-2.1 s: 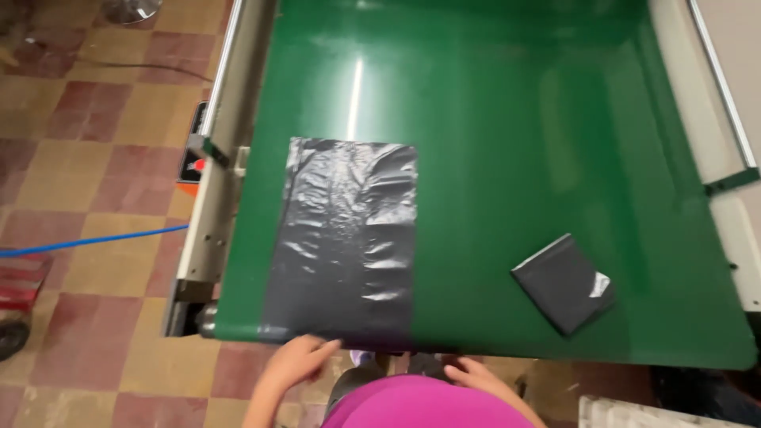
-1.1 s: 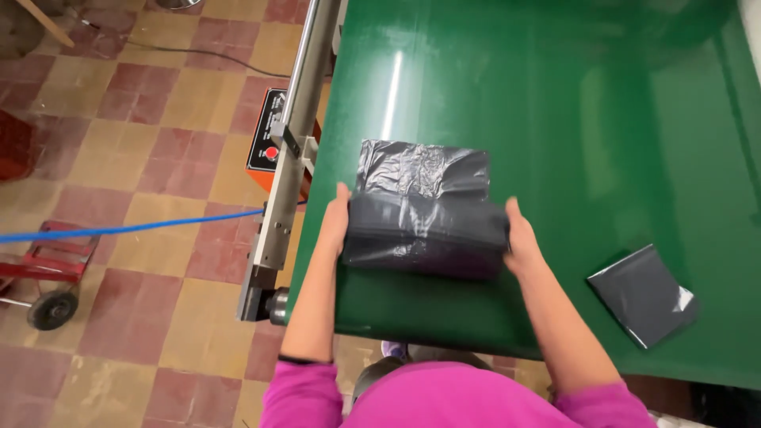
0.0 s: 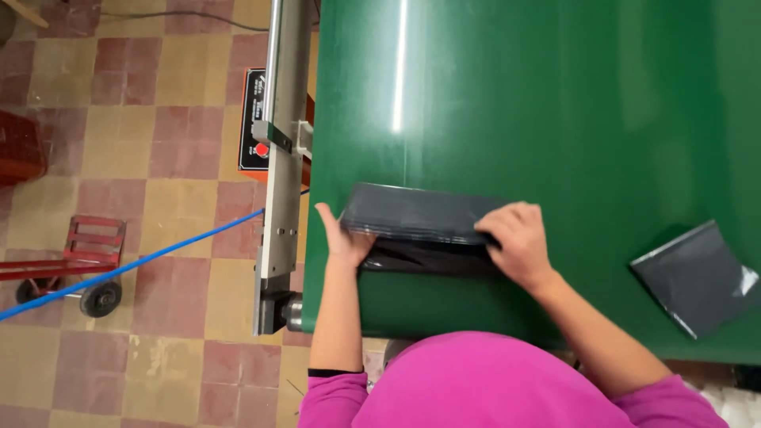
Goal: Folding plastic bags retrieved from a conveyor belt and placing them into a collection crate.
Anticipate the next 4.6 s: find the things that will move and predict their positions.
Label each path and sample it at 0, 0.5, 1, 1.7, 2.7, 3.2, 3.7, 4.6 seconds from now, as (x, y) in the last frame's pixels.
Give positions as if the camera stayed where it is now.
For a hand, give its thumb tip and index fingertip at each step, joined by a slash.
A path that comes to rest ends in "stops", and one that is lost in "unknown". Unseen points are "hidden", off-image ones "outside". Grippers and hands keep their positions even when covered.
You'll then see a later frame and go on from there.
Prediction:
black plastic bag: (426, 228) (439, 257) (475, 251) (722, 296) outside hidden hidden hidden
folded black plastic bag: (697, 278) (697, 278) (697, 278) (697, 278) outside hidden hidden hidden
left hand: (318, 202)/(366, 187) (380, 282)/(377, 271) (439, 217)/(432, 239) (689, 270)/(674, 254) outside (718, 369)/(713, 343) (548, 337)/(521, 339) (588, 380)/(586, 337)
right hand: (490, 234)/(482, 224) (473, 289)/(463, 265) (486, 268)/(477, 263) (726, 298)/outside outside unknown

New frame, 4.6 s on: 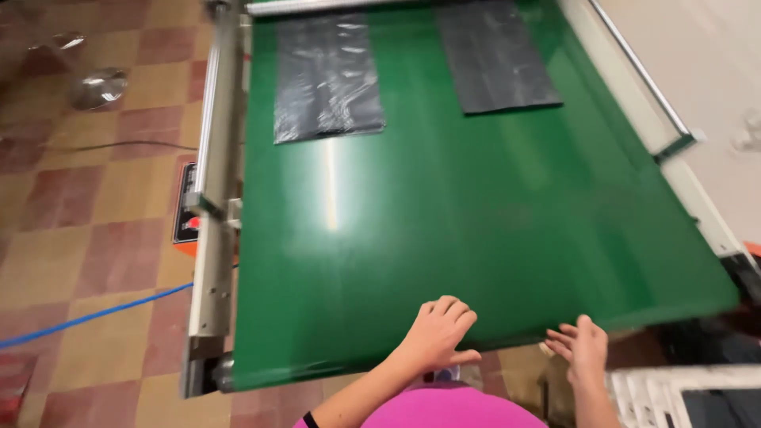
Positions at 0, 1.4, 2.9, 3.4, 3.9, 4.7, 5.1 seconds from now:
black plastic bag: (496, 56) (597, 214) (550, 222) (560, 238) (566, 256) (552, 260) (552, 260)
black plastic bag: (326, 74) (326, 74) (326, 74) (326, 74) (326, 74) (326, 74) (333, 272)
left hand: (478, 358)/(469, 321) (554, 232)/(550, 228) (457, 197)/(479, 210) (499, 279)/(496, 270) (542, 235)/(521, 239) (333, 344)/(332, 351) (287, 391)/(287, 391)
right hand: (586, 317)/(574, 323) (668, 273)/(663, 252) (595, 254)/(595, 243) (530, 284)/(531, 252) (583, 284)/(572, 278) (506, 290)/(509, 264) (419, 365)/(417, 359)

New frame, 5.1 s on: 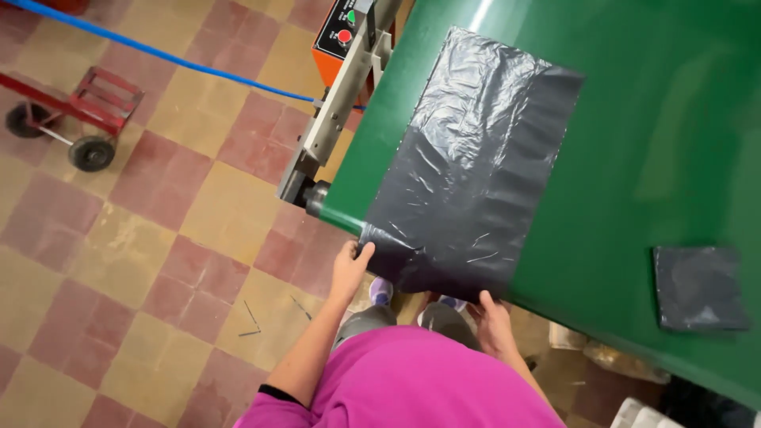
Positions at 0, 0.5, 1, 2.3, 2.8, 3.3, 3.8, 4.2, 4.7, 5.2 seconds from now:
black plastic bag: (699, 288) (699, 288) (699, 288) (699, 288) (699, 288) (699, 288) (699, 288) (699, 288) (713, 304) (715, 313)
black plastic bag: (473, 166) (489, 158) (488, 145) (479, 153) (478, 177) (465, 179) (487, 212) (496, 218) (709, 301) (696, 306)
left hand: (368, 245)/(364, 245) (415, 131)/(424, 138) (460, 97)/(455, 87) (473, 163)/(472, 123) (454, 132)/(463, 111) (439, 184)/(445, 130) (471, 176)/(459, 200) (515, 185)/(506, 171) (741, 278)/(721, 260) outside
right hand: (485, 294)/(481, 286) (581, 206)/(570, 194) (565, 107)/(588, 93) (534, 117)/(556, 91) (508, 189)/(511, 177) (502, 179)/(548, 153) (460, 244)/(458, 241) (514, 236)/(507, 226) outside outside

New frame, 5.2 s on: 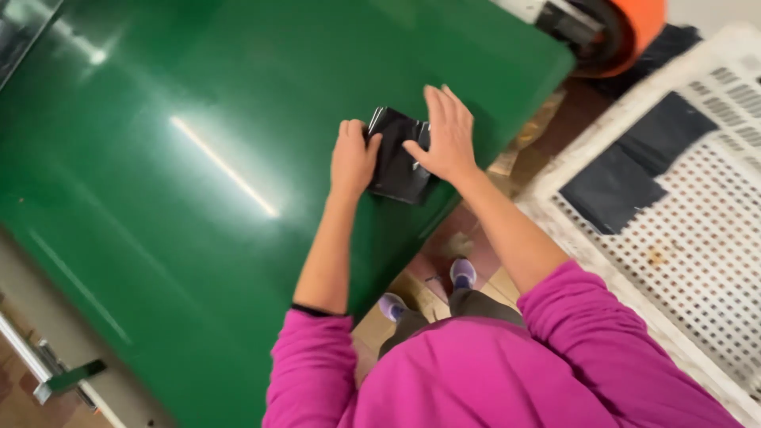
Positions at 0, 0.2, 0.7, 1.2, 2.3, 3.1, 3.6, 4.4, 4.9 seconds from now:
black plastic bag: (400, 157) (451, 157) (614, 193) hidden hidden hidden hidden hidden hidden
black plastic bag: (400, 157) (461, 155) (619, 191) hidden hidden hidden hidden hidden hidden
black plastic bag: hidden hidden hidden (187, 50) (383, 149) (355, 163) (350, 160) (350, 201) (364, 194)
left hand: (380, 135)/(364, 130) (455, 147)/(447, 123) (442, 230)/(433, 212) (375, 306)/(358, 293) (401, 254)/(401, 251) (273, 161)/(270, 166) (279, 174)/(274, 177) (267, 217)/(309, 193) (360, 197)/(333, 169)
right hand: (412, 141)/(432, 91) (473, 144)/(470, 107) (657, 197)/(665, 187) (585, 192)/(598, 176) (506, 226)/(493, 213) (381, 100)/(388, 97) (357, 102)/(346, 73) (394, 160)/(380, 155) (337, 213)/(323, 172)

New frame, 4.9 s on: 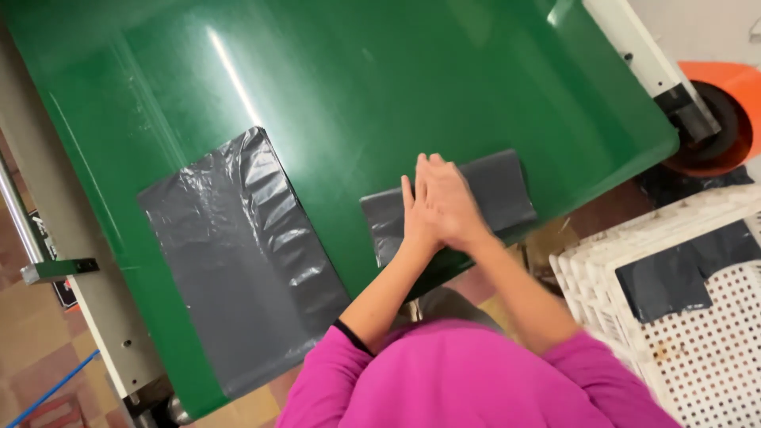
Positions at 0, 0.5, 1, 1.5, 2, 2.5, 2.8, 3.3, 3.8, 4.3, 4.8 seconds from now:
black plastic bag: (458, 204) (438, 212) (456, 200) stops
black plastic bag: (241, 259) (241, 259) (241, 259) (241, 259) (238, 299) (240, 222) (240, 217) (228, 236) (219, 277) (280, 257) (300, 256)
left hand: (446, 204)/(434, 167) (406, 268)/(394, 236) (423, 179)/(417, 199) (298, 362)/(300, 373) outside (131, 260)/(141, 250) (157, 240)/(143, 230) (157, 251)/(192, 233) (194, 331)/(162, 316) (241, 259)/(257, 282) (261, 250)/(250, 247)
right hand: (429, 213)/(432, 168) (461, 207)/(470, 165) (479, 213)/(466, 210) (435, 307)/(434, 299) (370, 359)/(371, 326) (267, 141)/(263, 161) (239, 151)/(227, 121) (224, 194)/(212, 185) (285, 272)/(274, 267) (294, 306)/(290, 300) (322, 268)/(321, 260)

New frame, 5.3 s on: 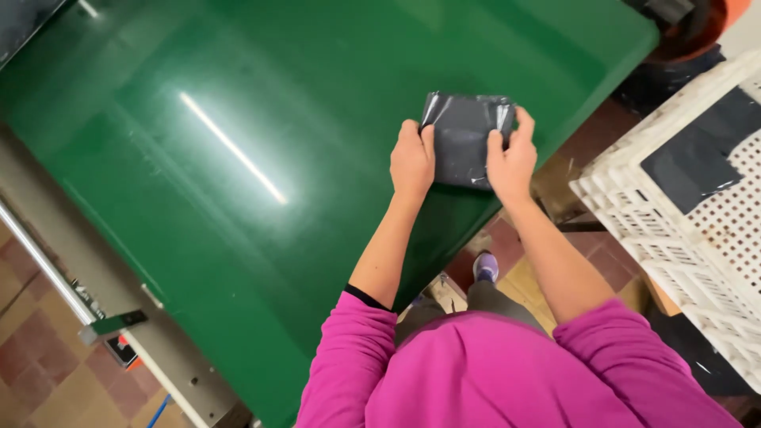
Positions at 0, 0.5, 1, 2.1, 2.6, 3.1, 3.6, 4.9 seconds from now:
black plastic bag: (467, 140) (463, 144) (672, 142) (640, 177) hidden hidden hidden hidden
black plastic bag: (466, 140) (465, 144) (708, 131) (667, 166) hidden hidden hidden hidden
black plastic bag: hidden hidden hidden hidden (188, 90) (188, 90) (214, 353) (235, 239)
left hand: (430, 127)/(419, 133) (451, 131)/(427, 127) (700, 122)/(720, 84) (659, 176)/(638, 149) (580, 221)/(555, 193) (364, 353)/(325, 337) (317, 409)/(311, 390) (168, 239)/(164, 234)
right hand: (497, 132)/(518, 107) (495, 137)/(527, 95) (749, 129)/(759, 108) (682, 178)/(690, 179) (652, 182)/(666, 165) (488, 216)/(487, 220) (391, 362)/(345, 337) (245, 166)/(242, 145)

